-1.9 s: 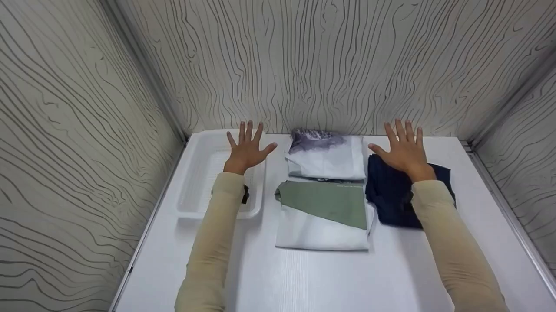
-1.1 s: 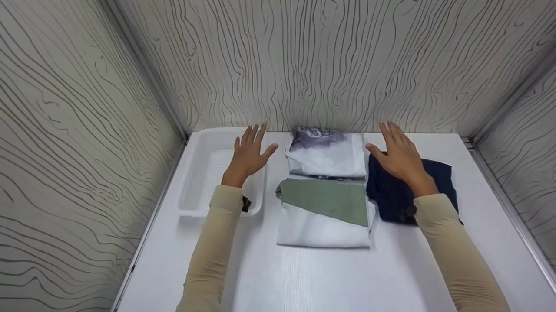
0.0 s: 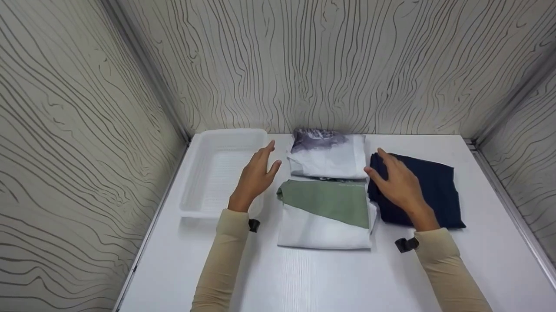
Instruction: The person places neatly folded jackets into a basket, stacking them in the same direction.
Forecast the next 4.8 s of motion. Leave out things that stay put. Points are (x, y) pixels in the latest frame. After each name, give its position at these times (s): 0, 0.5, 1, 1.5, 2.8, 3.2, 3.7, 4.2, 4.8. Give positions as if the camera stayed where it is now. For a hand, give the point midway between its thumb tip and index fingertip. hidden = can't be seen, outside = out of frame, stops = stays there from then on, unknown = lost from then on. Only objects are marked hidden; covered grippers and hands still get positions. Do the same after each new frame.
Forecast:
left hand: (284, 159) (287, 165) (294, 177) (301, 187) (298, 203) (300, 202) (306, 205) stops
right hand: (379, 167) (378, 179) (374, 189) (374, 195) (366, 212) (364, 211) (364, 207) stops

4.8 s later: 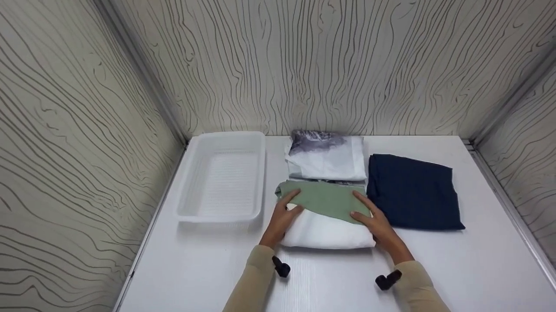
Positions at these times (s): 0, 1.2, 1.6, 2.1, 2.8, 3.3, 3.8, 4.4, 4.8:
green and white folded jacket: (327, 214) (325, 203) (320, 196) (307, 186) (277, 176) (254, 173) (237, 170) (227, 172) (226, 172)
left hand: (308, 205) (306, 193) (300, 185) (285, 176) (255, 170) (233, 170) (216, 167) (207, 170) (207, 173)
right hand: (359, 209) (359, 197) (354, 189) (340, 180) (311, 168) (289, 163) (270, 162) (259, 160) (258, 160)

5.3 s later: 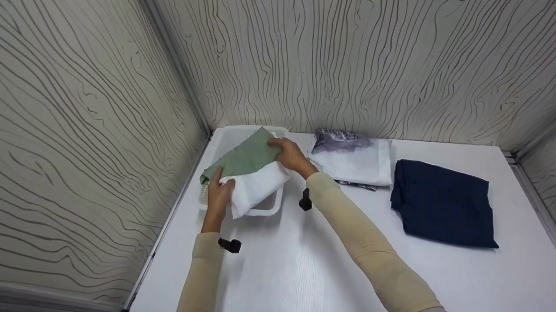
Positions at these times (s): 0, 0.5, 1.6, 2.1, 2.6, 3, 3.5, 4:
left hand: (233, 180) (237, 188) (249, 190) (260, 191) (268, 188) (279, 183) (296, 172) (309, 166)
right hand: (280, 157) (271, 153) (276, 165) (281, 168) (284, 165) (290, 161) (309, 157) (335, 156)

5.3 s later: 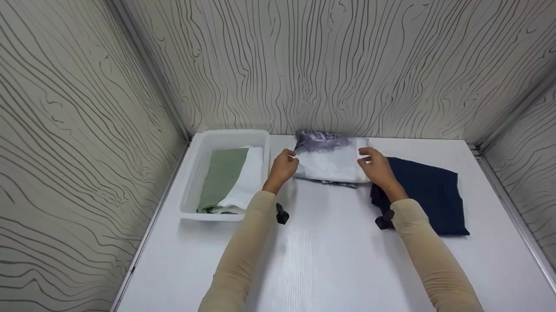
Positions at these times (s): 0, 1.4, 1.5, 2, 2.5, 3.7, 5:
purple and white folded jacket: (331, 158) (330, 159) (330, 161) (327, 175) (327, 176) (326, 188) (328, 189)
left hand: (303, 164) (305, 176) (304, 177) (298, 185) (295, 179) (299, 178) (313, 186)
right hand: (365, 163) (371, 175) (371, 176) (366, 188) (367, 183) (355, 189) (355, 188)

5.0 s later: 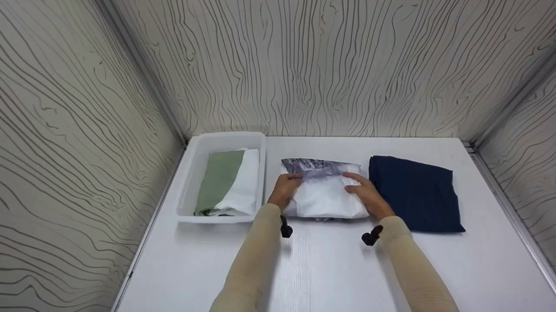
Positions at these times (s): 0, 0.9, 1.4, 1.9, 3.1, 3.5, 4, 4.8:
purple and white folded jacket: (324, 189) (325, 181) (324, 176) (318, 169) (300, 164) (290, 164) (276, 164) (258, 167)
left hand: (309, 186) (307, 177) (304, 171) (297, 164) (277, 158) (266, 160) (251, 165) (235, 174)
right hand: (351, 188) (354, 179) (353, 171) (348, 166) (332, 158) (322, 156) (307, 156) (288, 155)

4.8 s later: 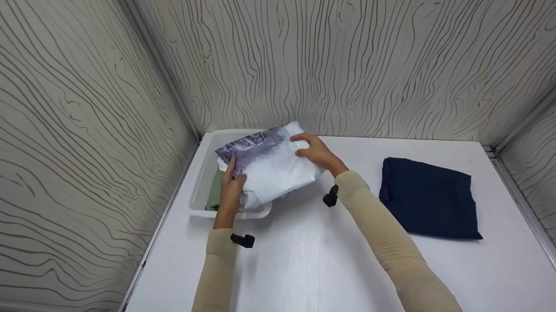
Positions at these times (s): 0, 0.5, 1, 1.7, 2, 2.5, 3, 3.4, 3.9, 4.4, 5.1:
purple and white folded jacket: (269, 165) (256, 167) (244, 165) (230, 159) (235, 172) stops
left hand: (246, 171) (235, 177) (230, 183) (226, 181) (235, 188) (240, 193) (239, 195) (251, 191) (285, 184) (321, 182) (363, 188)
right hand: (300, 153) (286, 153) (273, 147) (249, 144) (255, 158) (272, 168) (276, 171) (290, 164) (324, 153) (366, 157) (419, 173)

